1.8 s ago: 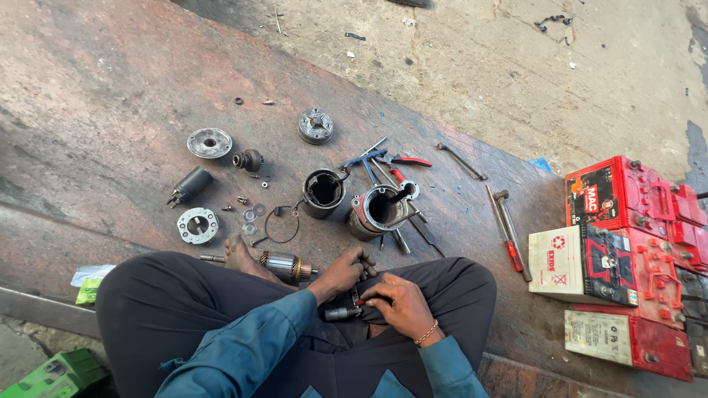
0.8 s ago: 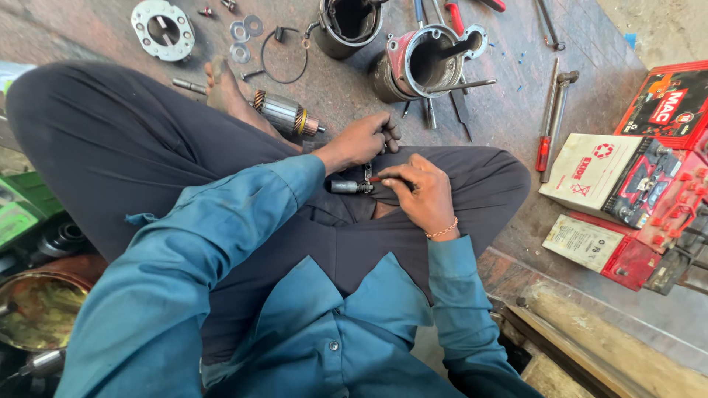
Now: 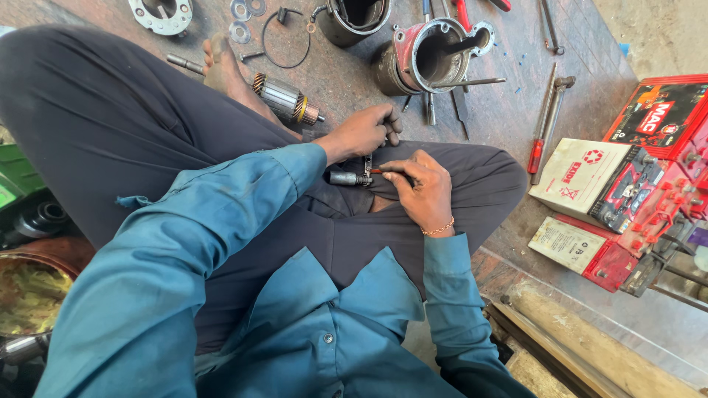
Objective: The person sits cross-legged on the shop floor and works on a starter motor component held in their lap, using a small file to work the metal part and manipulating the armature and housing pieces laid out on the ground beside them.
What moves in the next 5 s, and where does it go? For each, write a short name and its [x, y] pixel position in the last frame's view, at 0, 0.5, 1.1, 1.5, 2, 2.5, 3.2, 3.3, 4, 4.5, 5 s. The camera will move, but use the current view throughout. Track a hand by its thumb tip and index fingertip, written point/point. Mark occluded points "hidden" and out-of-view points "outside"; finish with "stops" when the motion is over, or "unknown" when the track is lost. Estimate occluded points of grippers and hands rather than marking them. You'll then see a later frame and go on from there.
small red-handled file: [381, 170] [380, 170] hidden hidden hidden [380, 153] [378, 149] [377, 150] [417, 147] [403, 154] [389, 154]
metal solenoid plunger with fork lever: [354, 177] [355, 176] [331, 165] [324, 148] [342, 156] [351, 161] [352, 156] [350, 155] [347, 159] [347, 164] [343, 164]
left hand: [384, 131]/[397, 129] [386, 131]/[397, 128] [369, 120]/[379, 115] [365, 110]/[383, 107] [376, 117]/[396, 112] [386, 120]/[398, 120] [386, 115]/[397, 115] [385, 115]/[398, 115] [383, 117]/[402, 114] [381, 122]/[395, 123] [378, 123]/[388, 126]
right hand: [389, 173]/[387, 164] [387, 173]/[385, 164] [372, 173]/[370, 166] [353, 153]/[350, 143] [372, 163]/[371, 156] [385, 161]/[382, 147] [381, 154]/[379, 141] [382, 154]/[380, 144] [412, 145]/[419, 129] [401, 156]/[406, 141] [386, 156]/[388, 142]

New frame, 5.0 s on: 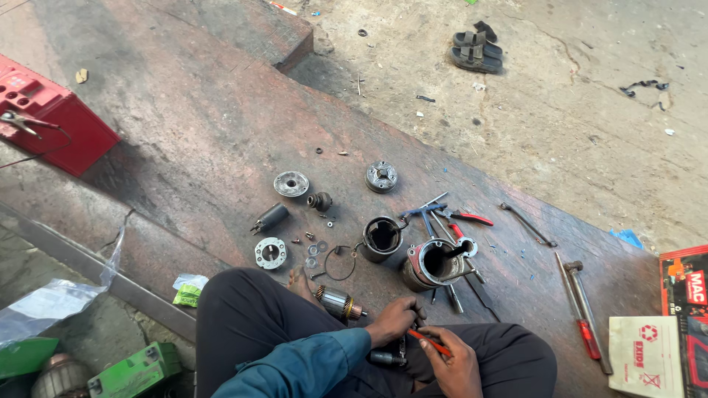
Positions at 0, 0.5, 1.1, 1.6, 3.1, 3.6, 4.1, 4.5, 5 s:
left hand: [414, 315]/[423, 316] [415, 312]/[421, 312] [414, 312]/[421, 309] [416, 314]/[416, 306] [417, 316]/[419, 301] [415, 314]/[424, 302] [415, 311]/[421, 304] [419, 307]/[420, 303] [415, 308]/[414, 292]

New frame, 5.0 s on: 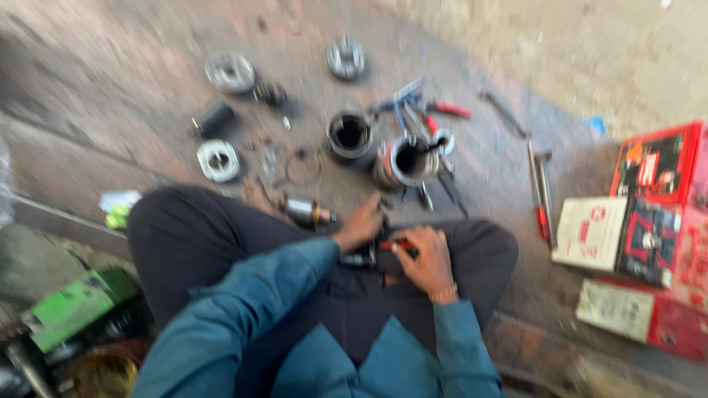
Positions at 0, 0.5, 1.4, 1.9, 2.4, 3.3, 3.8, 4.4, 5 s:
left hand: [385, 208]/[384, 193] [386, 214]/[395, 208] [385, 217]/[399, 214] stops

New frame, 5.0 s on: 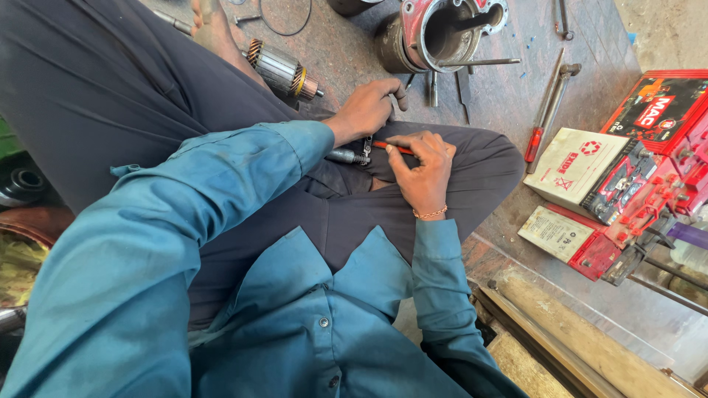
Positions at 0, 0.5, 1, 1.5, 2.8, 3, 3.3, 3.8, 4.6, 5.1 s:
right hand: [389, 149]/[390, 143] [387, 148]/[389, 141] [388, 146]/[390, 140] [387, 148]/[389, 143] [386, 150]/[388, 146] [384, 150]/[387, 145] [384, 152]/[388, 149] [386, 146]/[390, 142] [390, 138]/[394, 135] [396, 135]/[398, 131]

